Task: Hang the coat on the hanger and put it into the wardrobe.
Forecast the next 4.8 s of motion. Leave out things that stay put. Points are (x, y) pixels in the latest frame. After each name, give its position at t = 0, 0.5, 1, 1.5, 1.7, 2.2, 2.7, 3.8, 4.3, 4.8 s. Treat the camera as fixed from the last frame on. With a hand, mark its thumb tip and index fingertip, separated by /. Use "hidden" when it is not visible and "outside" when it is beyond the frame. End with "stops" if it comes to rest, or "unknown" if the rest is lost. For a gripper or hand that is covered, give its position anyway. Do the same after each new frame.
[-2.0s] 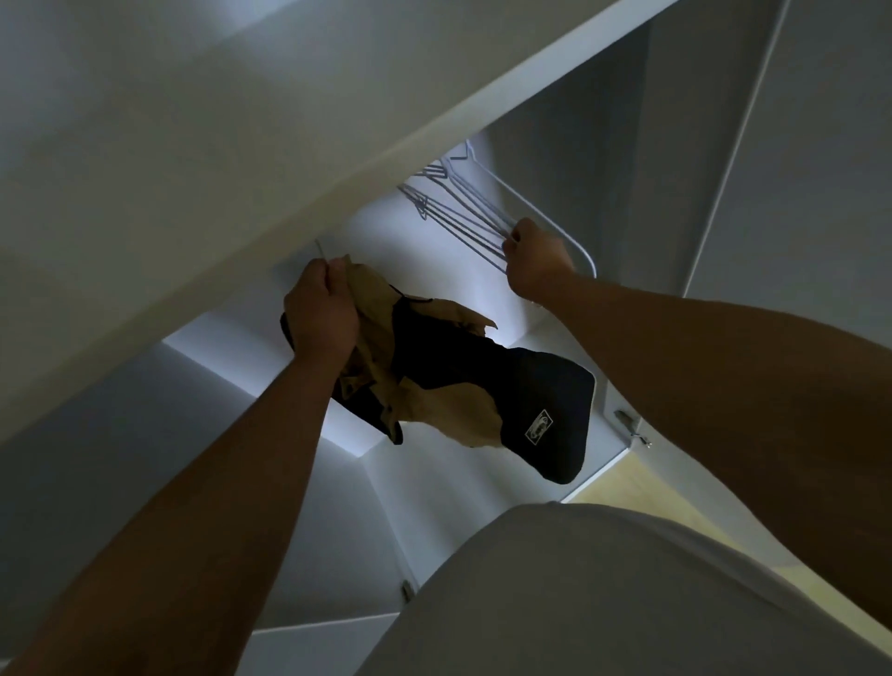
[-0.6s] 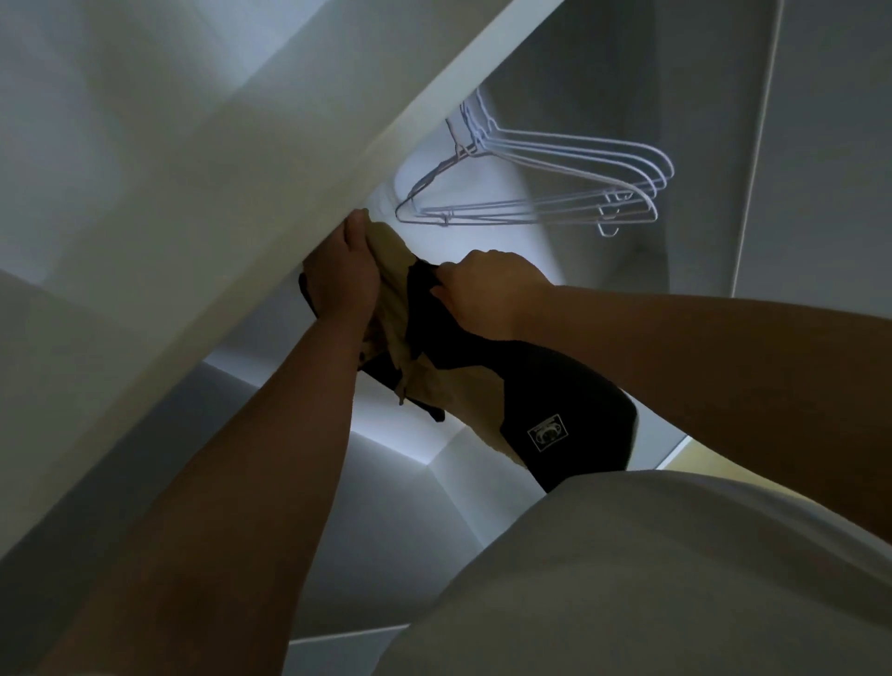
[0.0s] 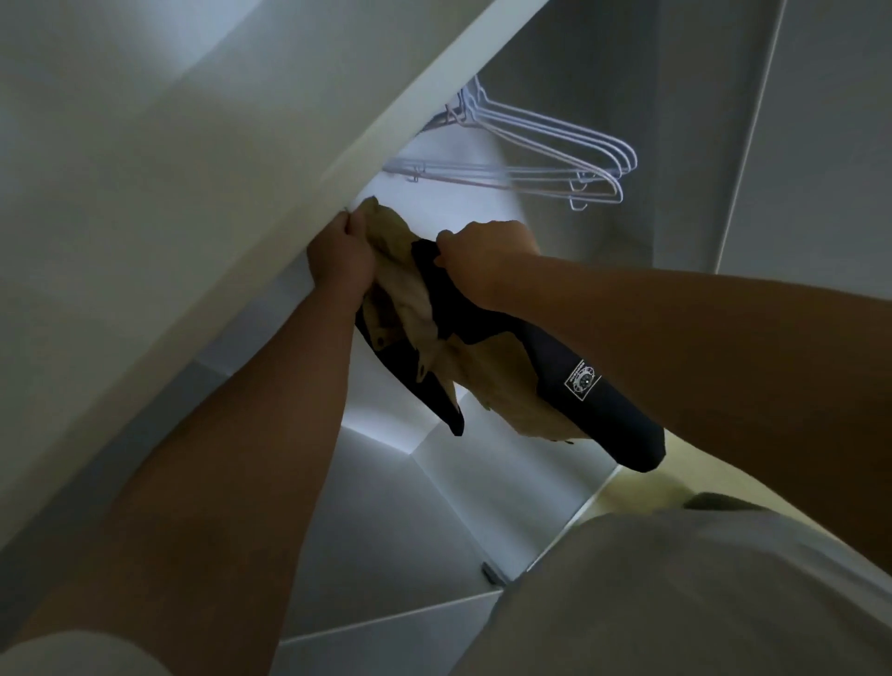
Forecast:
tan and black jacket on a wire hanger: (474, 348) (457, 328) (424, 321) (470, 316) (489, 322) (478, 337) (472, 342) (474, 340) (473, 337) (484, 329)
left hand: (353, 211)/(361, 232) (376, 288)/(365, 276) (408, 406)/(418, 394) (477, 446)/(479, 439) (491, 456)/(489, 450) (496, 458)/(493, 450) (512, 444)/(511, 440) (511, 406)/(513, 406) (500, 405)/(504, 402) (486, 423)/(491, 424)
right hand: (449, 247)/(464, 252) (511, 299)/(493, 265) (509, 397)/(497, 368) (537, 436)/(535, 425) (538, 449)/(541, 446) (537, 424)/(538, 423) (540, 449)/(548, 440) (537, 440)/(545, 448) (557, 452)/(555, 454) (572, 456)/(572, 459)

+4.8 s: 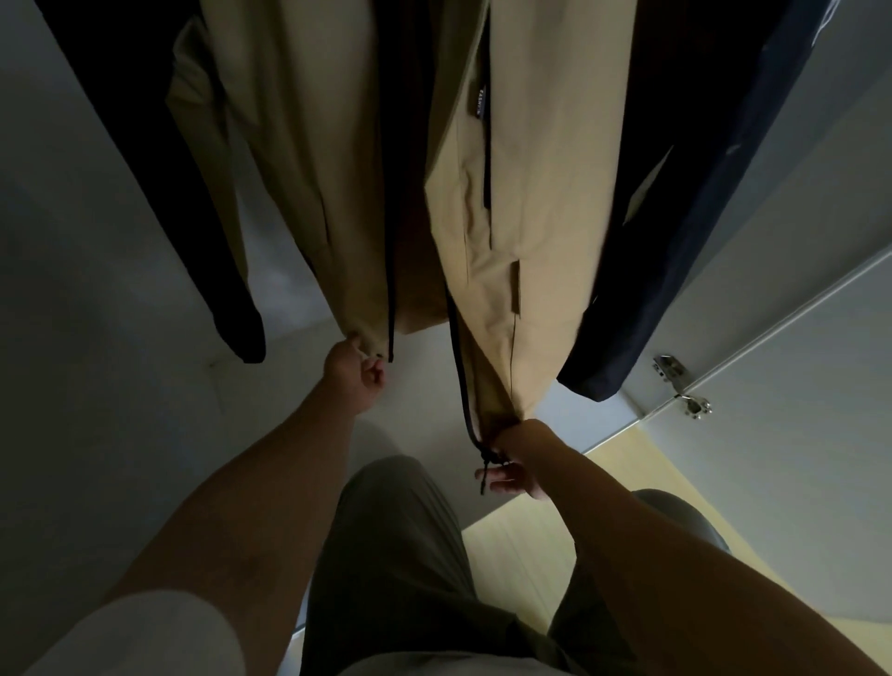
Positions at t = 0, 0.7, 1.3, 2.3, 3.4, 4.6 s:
tan and black jacket on a wire hanger: (446, 160) (419, 164) (409, 178) (393, 185) (396, 191) (422, 203)
left hand: (366, 343)/(373, 350) (452, 449)/(443, 442) (448, 439)/(445, 432) (434, 415)/(427, 408) (432, 426)/(409, 445) (454, 391)/(442, 377)
right hand: (494, 451)/(492, 457) (501, 440)/(507, 445) (476, 464)/(470, 456) (452, 432)/(450, 434) (446, 423)/(446, 419) (471, 414)/(460, 413)

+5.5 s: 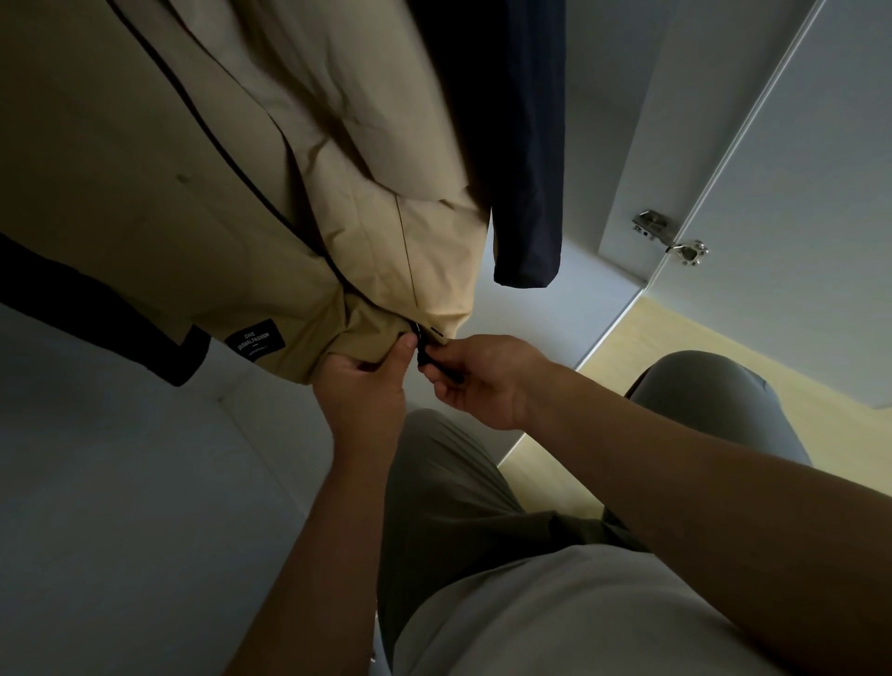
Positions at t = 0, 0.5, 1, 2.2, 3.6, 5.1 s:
tan and black jacket on a wire hanger: (293, 153) (298, 156) (293, 158) (267, 132) (273, 139) (175, 5)
left hand: (408, 337)/(392, 336) (413, 347)/(400, 343) (410, 364)/(398, 366) (393, 370)/(392, 352) (378, 385)/(369, 383) (308, 274)/(303, 290)
right hand: (426, 358)/(420, 356) (424, 349)/(424, 345) (430, 369)/(422, 362) (417, 396)/(409, 355) (371, 327)/(375, 337) (287, 224)/(287, 234)

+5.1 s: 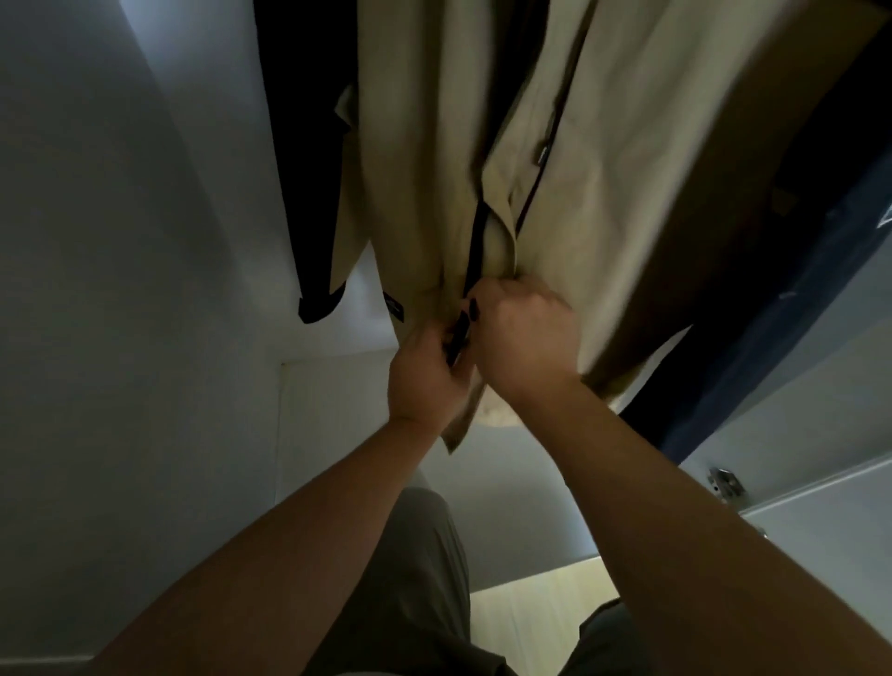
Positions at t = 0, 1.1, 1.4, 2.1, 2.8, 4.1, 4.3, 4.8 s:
tan and black jacket on a wire hanger: (530, 167) (573, 41) (598, 25) (609, 41) (608, 67) (619, 21) (626, 11) (612, 9)
left hand: (463, 346)/(453, 355) (517, 187)/(503, 214) (546, 119)/(531, 110) outside outside outside outside outside
right hand: (491, 315)/(487, 321) (585, 53)/(578, 36) outside outside outside outside unknown

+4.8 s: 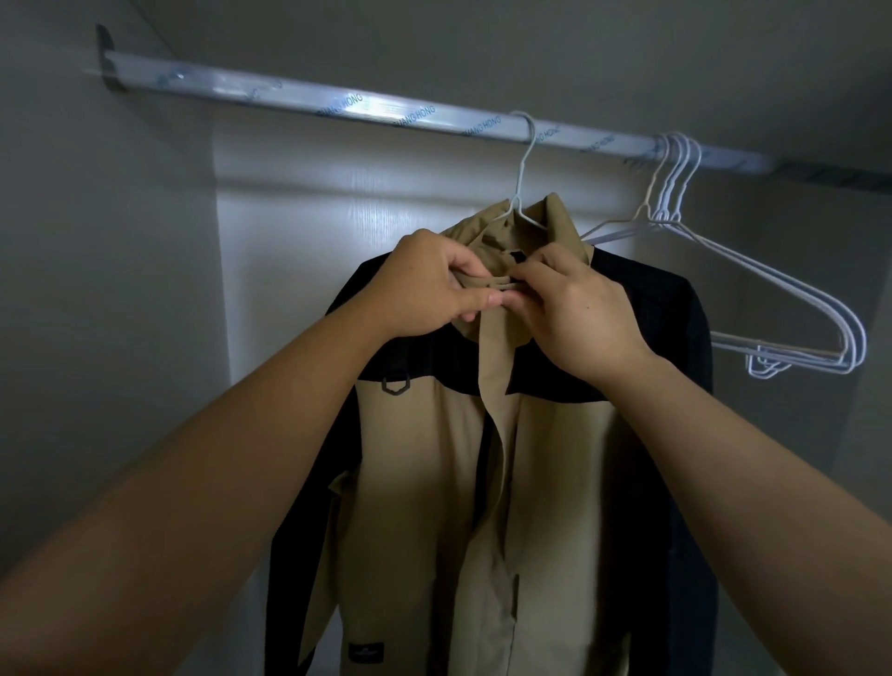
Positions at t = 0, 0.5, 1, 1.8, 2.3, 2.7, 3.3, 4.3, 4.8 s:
tan and black jacket on a wire hanger: (495, 453) (484, 443) (501, 430) (492, 456) (480, 482) (483, 519) (486, 534) (476, 526) (469, 523)
left hand: (500, 301)/(493, 291) (490, 299)/(493, 289) (471, 475)/(462, 451) (461, 478)/(456, 506) (433, 611)/(431, 627) outside outside outside outside
right hand: (502, 290)/(517, 273) (500, 293)/(510, 285) (495, 459)/(511, 452) (469, 634)/(462, 674) outside outside outside outside outside

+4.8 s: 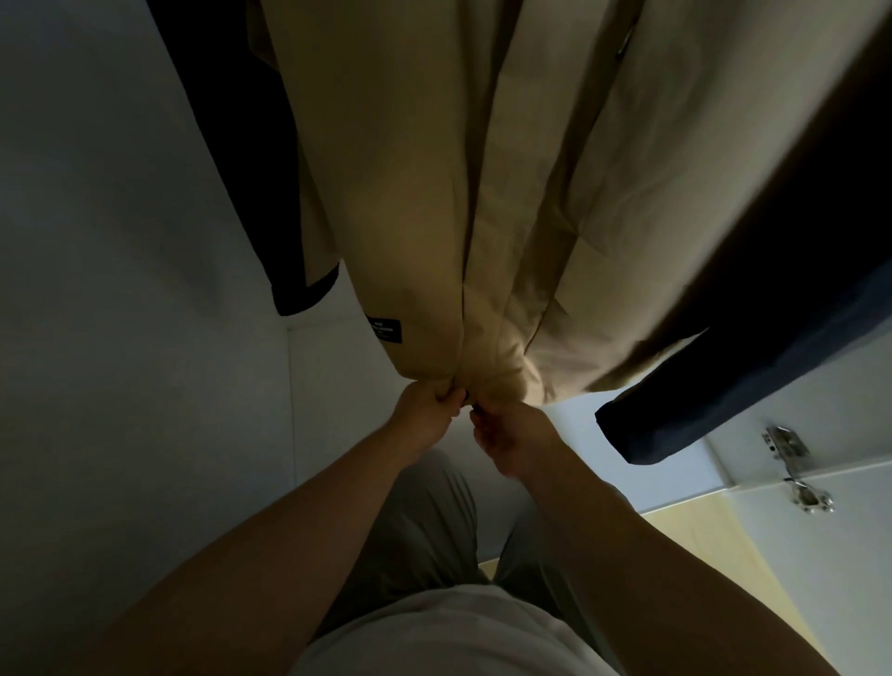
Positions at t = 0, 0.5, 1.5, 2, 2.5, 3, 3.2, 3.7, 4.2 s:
tan and black jacket on a wire hanger: (509, 167) (513, 164) outside outside hidden outside outside outside outside
left hand: (459, 388)/(460, 399) (457, 391)/(461, 406) outside unknown
right hand: (474, 405)/(477, 401) (474, 410)/(477, 404) outside unknown

